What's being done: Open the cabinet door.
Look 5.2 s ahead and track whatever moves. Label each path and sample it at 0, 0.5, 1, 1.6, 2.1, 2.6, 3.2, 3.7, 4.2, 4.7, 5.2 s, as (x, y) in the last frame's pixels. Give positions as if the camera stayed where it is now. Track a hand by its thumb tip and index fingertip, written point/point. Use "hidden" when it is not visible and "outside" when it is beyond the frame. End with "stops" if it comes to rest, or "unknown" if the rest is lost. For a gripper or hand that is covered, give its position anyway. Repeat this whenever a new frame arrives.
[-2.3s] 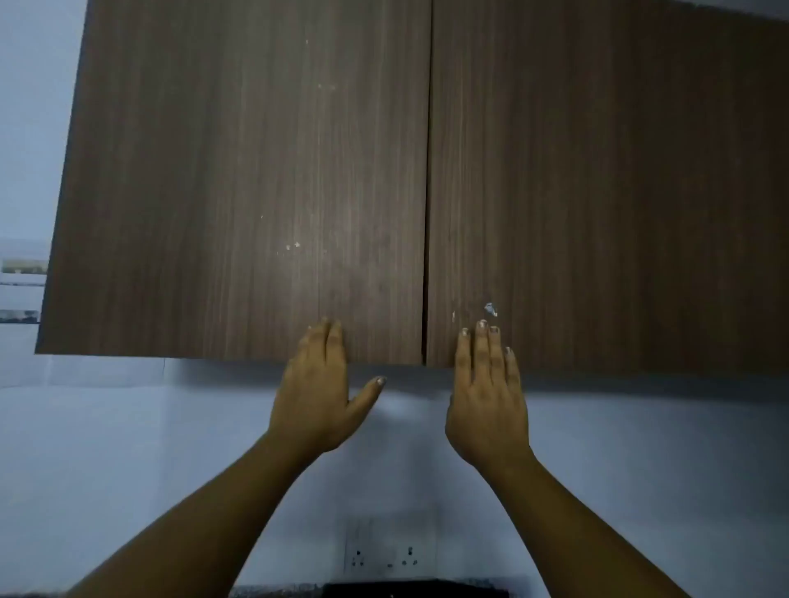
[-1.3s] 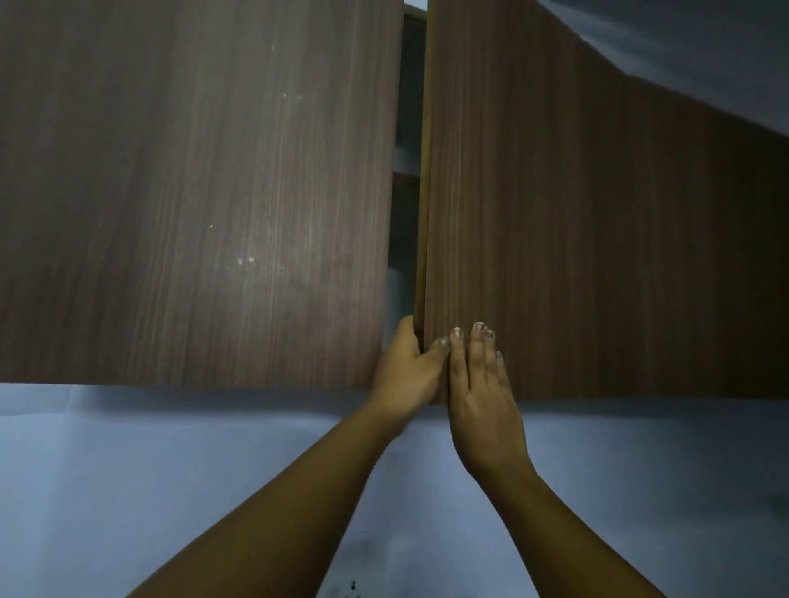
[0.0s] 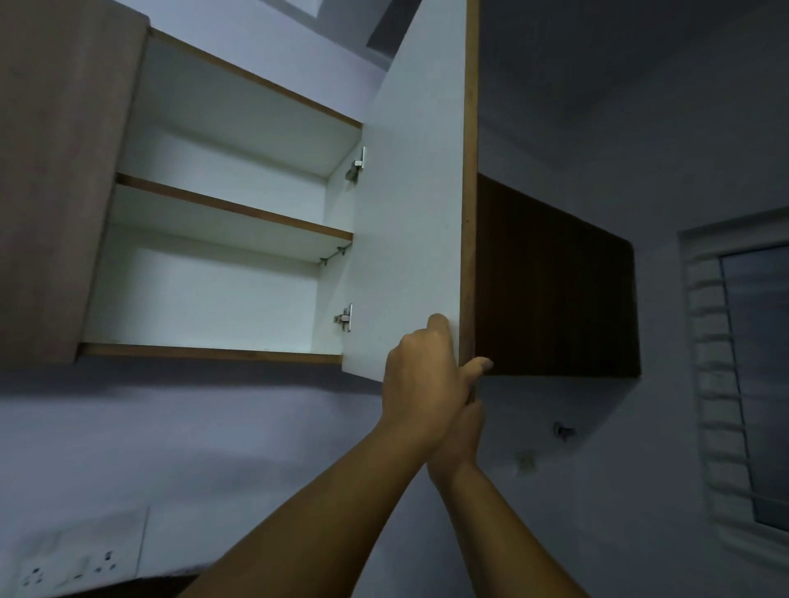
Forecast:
wooden cabinet door with white inner face: (413, 203) (442, 218) (436, 226) (324, 256) (324, 256) (324, 256) (324, 256) hidden hidden hidden hidden
wooden cabinet door with white inner face: (55, 179) (55, 179) (55, 179) (55, 179) (55, 179) outside outside outside hidden hidden hidden
left hand: (490, 345)/(448, 320) (534, 369)/(500, 323) (427, 376)/(421, 322) (172, 379)/(154, 317) (5, 373)/outside outside outside outside unknown

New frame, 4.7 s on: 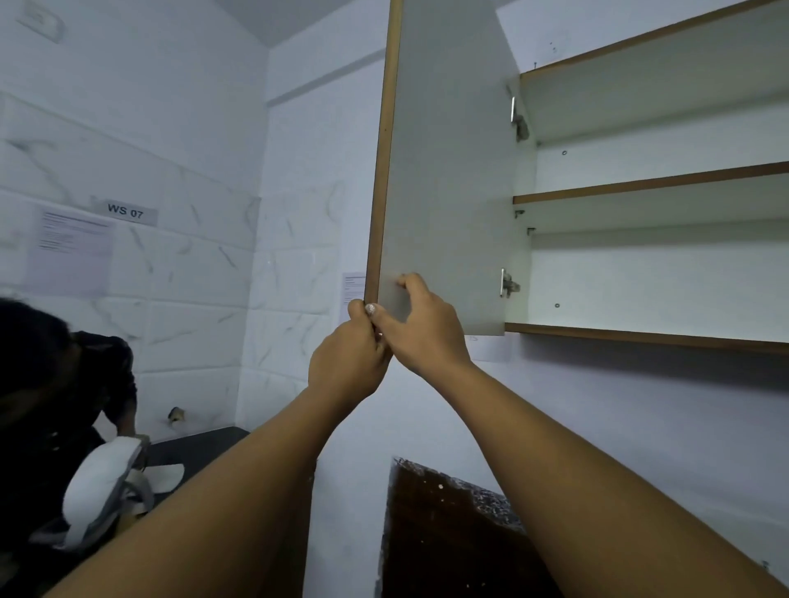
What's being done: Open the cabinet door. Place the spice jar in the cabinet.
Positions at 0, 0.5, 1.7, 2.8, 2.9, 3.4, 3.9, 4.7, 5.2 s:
wooden cabinet door with white inner face: (446, 173) (431, 191) hidden hidden hidden hidden hidden (433, 258) (433, 258)
red chilli powder jar with silver lid: hidden hidden outside outside outside outside outside (550, 377) (538, 301)
left hand: (383, 327)/(367, 319) (369, 329)/(352, 321) outside outside outside outside outside (548, 399)/(524, 350) (541, 316)/(521, 279)
right hand: (369, 300)/(394, 279) (358, 313)/(384, 278) outside outside outside outside outside (535, 413)/(587, 352) (530, 327)/(568, 276)

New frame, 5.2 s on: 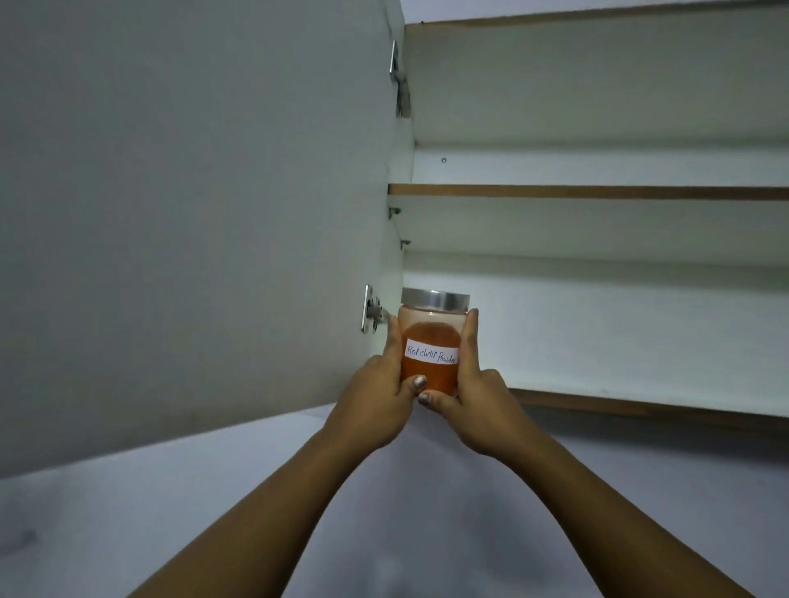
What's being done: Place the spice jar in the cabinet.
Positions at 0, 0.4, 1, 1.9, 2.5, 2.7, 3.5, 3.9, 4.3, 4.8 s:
red chilli powder jar with silver lid: (432, 344) (424, 335) (414, 335) stops
left hand: (427, 367)/(398, 302) (428, 353)/(394, 310) (403, 357)/(391, 341) outside unknown
right hand: (411, 387)/(473, 302) (408, 372)/(451, 301) (400, 375)/(444, 329) outside unknown

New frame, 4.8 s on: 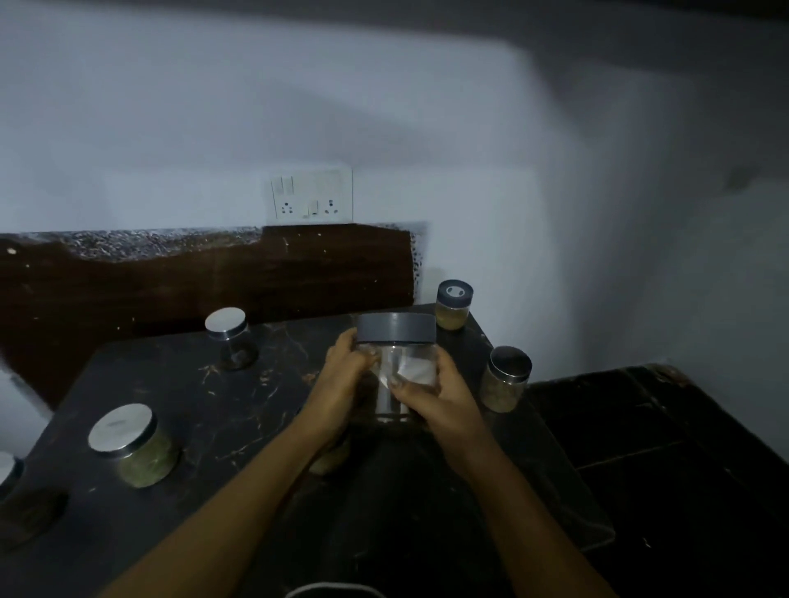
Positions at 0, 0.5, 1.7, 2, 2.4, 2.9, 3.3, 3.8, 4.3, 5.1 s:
black pepper jar with grey lid: (396, 366) (338, 332) outside outside outside outside outside outside stops
left hand: (383, 351)/(378, 321) (333, 331)/(337, 299) outside outside outside outside outside outside (377, 234)/(376, 205) (513, 400)/(494, 355)
right hand: (385, 382)/(402, 338) (330, 372)/(349, 314) outside outside outside outside outside outside (374, 242)/(382, 187) (499, 390)/(512, 342)

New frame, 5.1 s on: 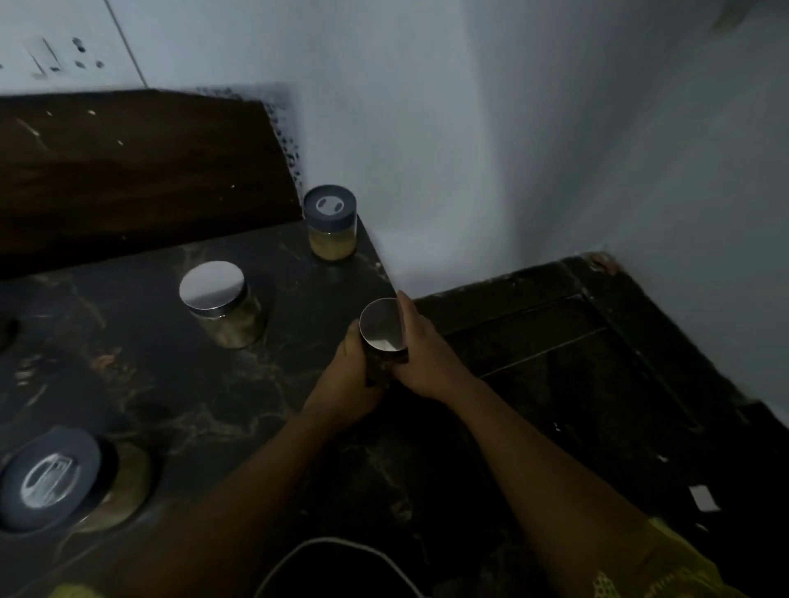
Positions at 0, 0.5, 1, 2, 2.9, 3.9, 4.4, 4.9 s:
cinnamon jar with silver lid: (383, 342) (340, 313) outside hidden hidden hidden hidden hidden
left hand: (393, 380)/(371, 313) (378, 359)/(329, 265) outside unknown
right hand: (376, 366)/(400, 290) (315, 328)/(371, 272) outside unknown

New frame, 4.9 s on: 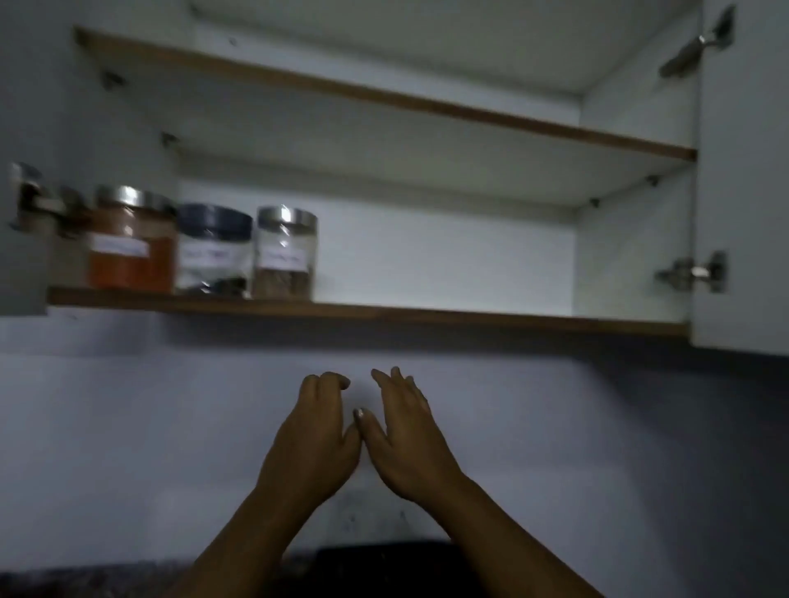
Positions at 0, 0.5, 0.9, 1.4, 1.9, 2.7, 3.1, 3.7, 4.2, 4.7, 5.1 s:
coriander powder jar with grey lid: outside outside outside outside outside outside outside (468, 529) (410, 300) (379, 264) (365, 264)
left hand: (362, 410)/(349, 376) outside outside outside outside outside outside/(462, 566) (485, 568)/(400, 452) (408, 324)/(366, 251) (370, 278)/(352, 251) (352, 275)/(343, 272)
right hand: (359, 406)/(376, 362) outside outside outside outside outside outside outside/(525, 452) (405, 347)/(446, 262) (371, 294)/(406, 243) (365, 284)/(388, 275)

